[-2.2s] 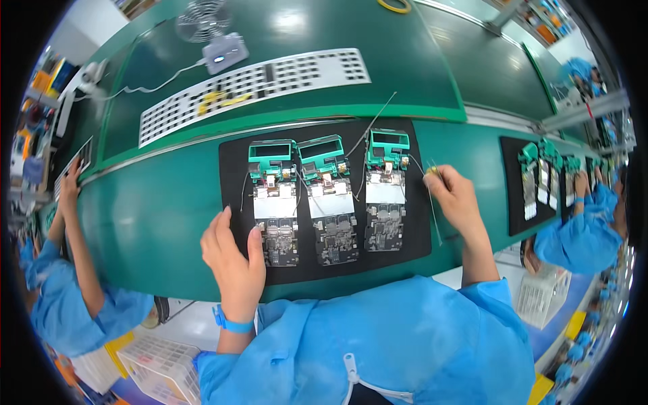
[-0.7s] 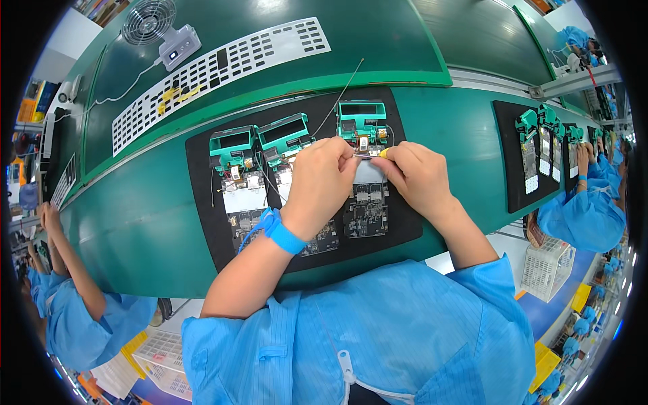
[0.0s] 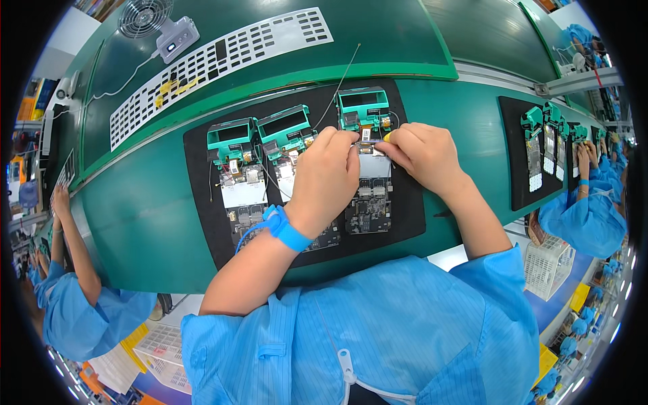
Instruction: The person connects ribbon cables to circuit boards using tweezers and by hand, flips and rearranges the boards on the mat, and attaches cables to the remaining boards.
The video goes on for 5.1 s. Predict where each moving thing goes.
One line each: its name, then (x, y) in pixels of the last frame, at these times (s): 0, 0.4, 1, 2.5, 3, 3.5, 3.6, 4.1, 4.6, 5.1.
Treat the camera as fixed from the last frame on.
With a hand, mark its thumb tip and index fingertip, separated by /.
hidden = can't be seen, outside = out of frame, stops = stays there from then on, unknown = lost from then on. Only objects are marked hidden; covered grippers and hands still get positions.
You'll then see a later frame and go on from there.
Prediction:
metal tweezers: (375, 142) (375, 140) (376, 145) (314, 165) (311, 163) (309, 166) (309, 164) (308, 165) (311, 164) (316, 155)
left hand: (354, 149)/(355, 140) (352, 146)/(353, 139) (354, 148)/(354, 140) (295, 175)/(298, 178) (293, 176)/(284, 174) (291, 180)/(289, 176) (289, 174)/(286, 166) (293, 172)/(288, 161) (293, 173)/(293, 161) (242, 183)/(231, 183)
right hand: (381, 147)/(396, 144) (380, 144)/(401, 144) (379, 150)/(396, 152) (320, 172)/(332, 163) (311, 172)/(325, 167) (313, 173)/(329, 167) (316, 170)/(332, 167) (315, 171)/(329, 175) (320, 177)/(326, 176) (316, 166)/(342, 166)

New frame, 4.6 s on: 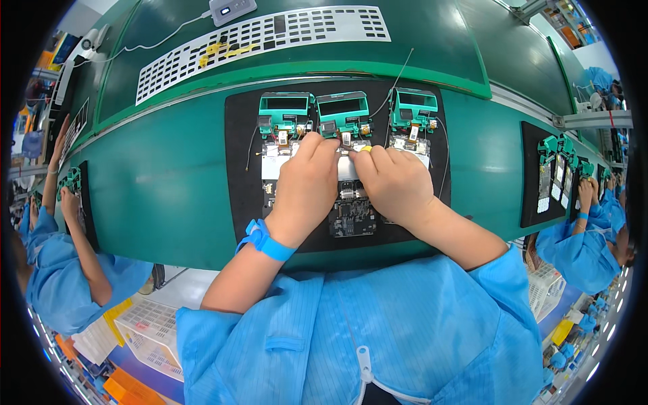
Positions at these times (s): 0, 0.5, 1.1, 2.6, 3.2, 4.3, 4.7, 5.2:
metal tweezers: (353, 151) (369, 141) (298, 149) (299, 136) (298, 127) (456, 106) (499, 129) (461, 140)
circuit board with green housing: (277, 160) (277, 160) (277, 160) (291, 162) (266, 162) stops
circuit board with green housing: (346, 167) (346, 167) (346, 167) (346, 167) (344, 150) (338, 142) stops
circuit board with green housing: (411, 149) (411, 149) (411, 149) (411, 149) (411, 149) (416, 135) (429, 149) (429, 149)
black foam mat: (338, 167) (338, 167) (338, 167) (338, 167) (338, 167) (338, 167) (338, 167) (371, 159)
circuit board with green housing: hidden hidden hidden hidden hidden (88, 190) (88, 190) (148, 167)
circuit board with green housing: hidden hidden hidden hidden hidden (99, 191) (99, 191) (185, 166)
circuit board with green housing: hidden hidden hidden hidden hidden (114, 185) (114, 185) (239, 158)
black foam mat: (79, 197) (79, 197) (79, 197) (79, 197) (79, 197) (79, 197) (79, 197) (183, 173)
left hand: (336, 156)/(338, 145) (285, 156)/(273, 155) (288, 156)/(283, 158) (294, 206)/(260, 163) (341, 215)/(328, 178) (407, 198)/(430, 177) (98, 181)/(95, 177) (122, 181)/(108, 176)
right hand: (360, 165)/(367, 165) (368, 151)/(392, 156) (302, 156)/(319, 152) (290, 148)/(304, 121) (304, 129)/(314, 88) (442, 99)/(449, 70) (488, 126)/(490, 117) (456, 146)/(466, 139)

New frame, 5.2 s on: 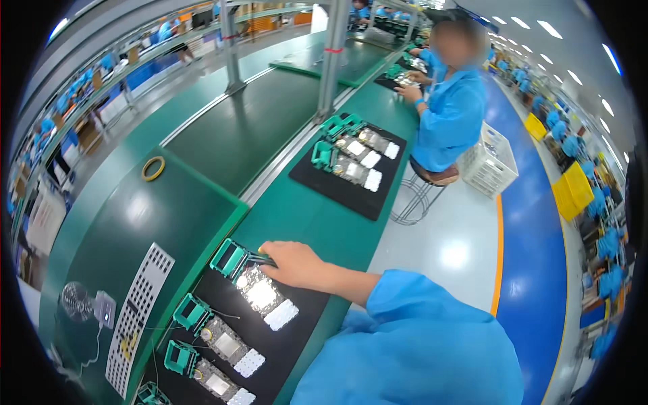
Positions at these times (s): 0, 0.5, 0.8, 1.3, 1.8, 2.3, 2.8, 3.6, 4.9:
metal tweezers: (263, 259) (312, 192) (254, 278) (215, 334) (217, 341) (210, 336) (212, 341) (214, 341) (208, 361)
circuit board with green housing: (209, 377) (268, 288) (263, 296) (266, 290) stops
circuit board with green housing: (220, 337) (285, 245) (264, 247) (281, 250) stops
circuit board with green housing: (255, 287) (310, 197) (305, 213) (313, 208) stops
black foam mat: (238, 334) (291, 250) (278, 270) stops
circuit board with green housing: outside (181, 398) (191, 402) (185, 404) stops
circuit board with green housing: outside (199, 379) (204, 381) (192, 386) stops
circuit board with green housing: (185, 398) (217, 353) (218, 352) (200, 357) stops
black foam mat: outside (229, 353) (230, 358) (224, 362) stops
left hand: outside outside outside (216, 352)/(210, 357) (216, 349)/(217, 350) (215, 349)/(204, 345) (215, 349)/(205, 344) (214, 350)/(205, 344) (203, 381)/(191, 381)
right hand: (264, 268)/(266, 252) (302, 201)/(313, 181) (255, 277)/(261, 274) (224, 336)/(226, 328) (224, 342)/(226, 336) (217, 337)/(224, 332) (218, 341)/(228, 340) (221, 342)/(228, 342) (217, 362)/(221, 357)

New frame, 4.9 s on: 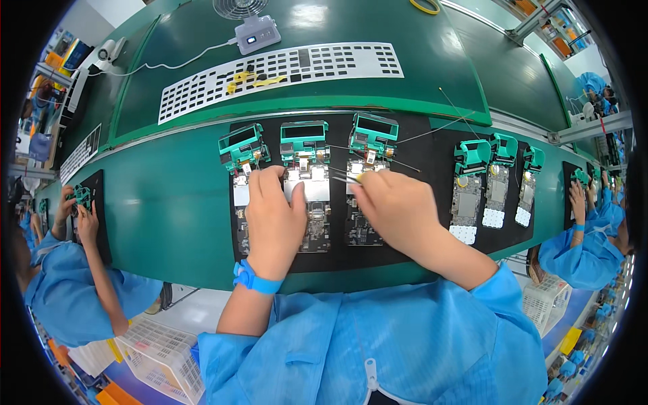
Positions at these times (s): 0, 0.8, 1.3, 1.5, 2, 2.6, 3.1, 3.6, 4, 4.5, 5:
metal tweezers: (346, 178) (307, 173) (304, 177) (307, 175) (312, 173) (312, 174) (306, 169) (263, 168) stops
left hand: (299, 187)/(288, 175) (289, 178)/(292, 180) (289, 178)/(294, 179) (290, 179)/(293, 180) (296, 180)/(290, 170) (302, 180)/(299, 167) (248, 181)/(234, 186) (253, 180)/(249, 178) (251, 179)/(256, 176) (251, 175)/(248, 165) (254, 174)/(250, 165)
right hand: (355, 190)/(368, 191) (313, 180)/(320, 174) (311, 184)/(322, 180) (314, 184)/(323, 180) (324, 183)/(331, 183) (327, 193)/(326, 191) (315, 176)/(324, 174) (270, 174)/(282, 171) (269, 179)/(278, 175) (279, 180)/(279, 178) (277, 181)/(279, 178)

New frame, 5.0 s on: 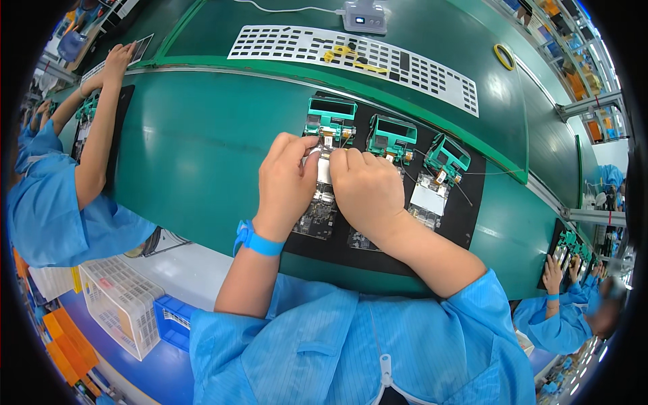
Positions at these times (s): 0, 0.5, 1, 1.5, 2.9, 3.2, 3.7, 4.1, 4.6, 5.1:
metal tweezers: (327, 153) (327, 152) hidden hidden (539, 209) (536, 209) (570, 227) (537, 238) (534, 242) (516, 237)
circuit board with green housing: (324, 170) (324, 170) (365, 168) (404, 167) (490, 226) (490, 226) (490, 226) (490, 226) (497, 229) (528, 245)
circuit board with green housing: (389, 154) (389, 154) (389, 154) (389, 154) (389, 154) (389, 154) (389, 154) (389, 154) (486, 217) (552, 259)
circuit board with green housing: (429, 197) (429, 197) (429, 197) (429, 197) (498, 223) (501, 242) (523, 228) (505, 243) (520, 245) (558, 277)
black foam mat: (391, 192) (391, 192) (391, 192) (391, 192) (391, 192) (391, 192) (391, 192) (391, 192) (456, 221) (535, 257)
circuit board with green housing: hidden hidden hidden hidden hidden (537, 248) (537, 248) (537, 248) (237, 181) (350, 189)
circuit board with green housing: hidden hidden hidden hidden hidden (538, 242) (538, 242) (538, 242) (281, 179) (420, 201)
circuit board with green housing: hidden hidden hidden hidden hidden (553, 247) (553, 247) (553, 247) (313, 191) (431, 228)
black foam mat: (109, 137) (109, 137) (109, 137) (109, 137) (109, 137) (109, 137) (109, 137) (109, 137) (229, 162) (350, 199)
left hand: (315, 154)/(315, 141) (311, 158)/(313, 145) (370, 217)/(343, 180) (377, 226)/(387, 210) (498, 259)/(517, 232) (501, 266)/(512, 238) (523, 267)/(545, 257) (501, 232)/(516, 209) (196, 166)/(171, 159) (281, 182)/(259, 157)
right hand: (339, 171)/(343, 168) (343, 174)/(347, 172) (327, 132)/(332, 105) (417, 132)/(418, 116) (535, 207)/(543, 186) (533, 215)/(548, 195) (561, 215)/(565, 202) (529, 237)/(528, 229) (528, 243)/(527, 237) (571, 271)/(575, 273)

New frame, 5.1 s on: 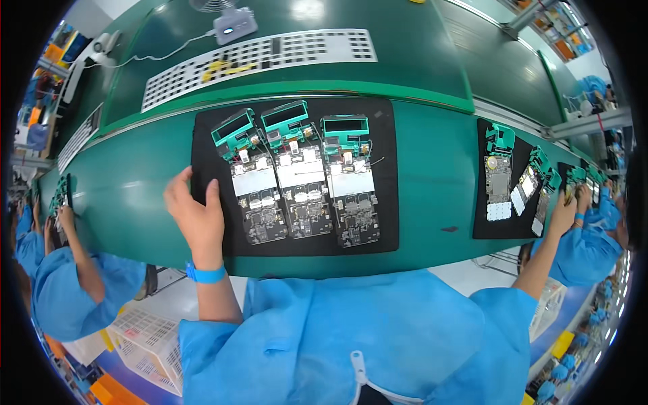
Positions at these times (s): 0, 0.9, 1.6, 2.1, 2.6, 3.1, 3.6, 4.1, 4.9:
metal tweezers: (468, 168) (347, 169) (351, 166) (351, 165) (353, 167) (314, 152) (307, 155) (307, 150) (313, 153)
circuit board with green housing: (350, 182) (350, 182) (349, 181) (348, 181) (350, 180) (348, 142) stops
left hand: (210, 183)/(189, 170) (332, 174)/(332, 169) (336, 174)/(336, 157) (337, 174)/(338, 156) (339, 176)/(343, 160) (296, 159)/(286, 157) (299, 160)/(290, 161) (294, 155)/(290, 146) (297, 158)/(298, 147)
right hand: (560, 192)/(566, 193) (353, 175)/(365, 171) (359, 177)/(366, 179) (355, 174)/(368, 185) (360, 178)/(369, 188) (320, 163)/(336, 164) (314, 162)/(329, 161) (323, 159)/(331, 161) (325, 172)/(327, 171)

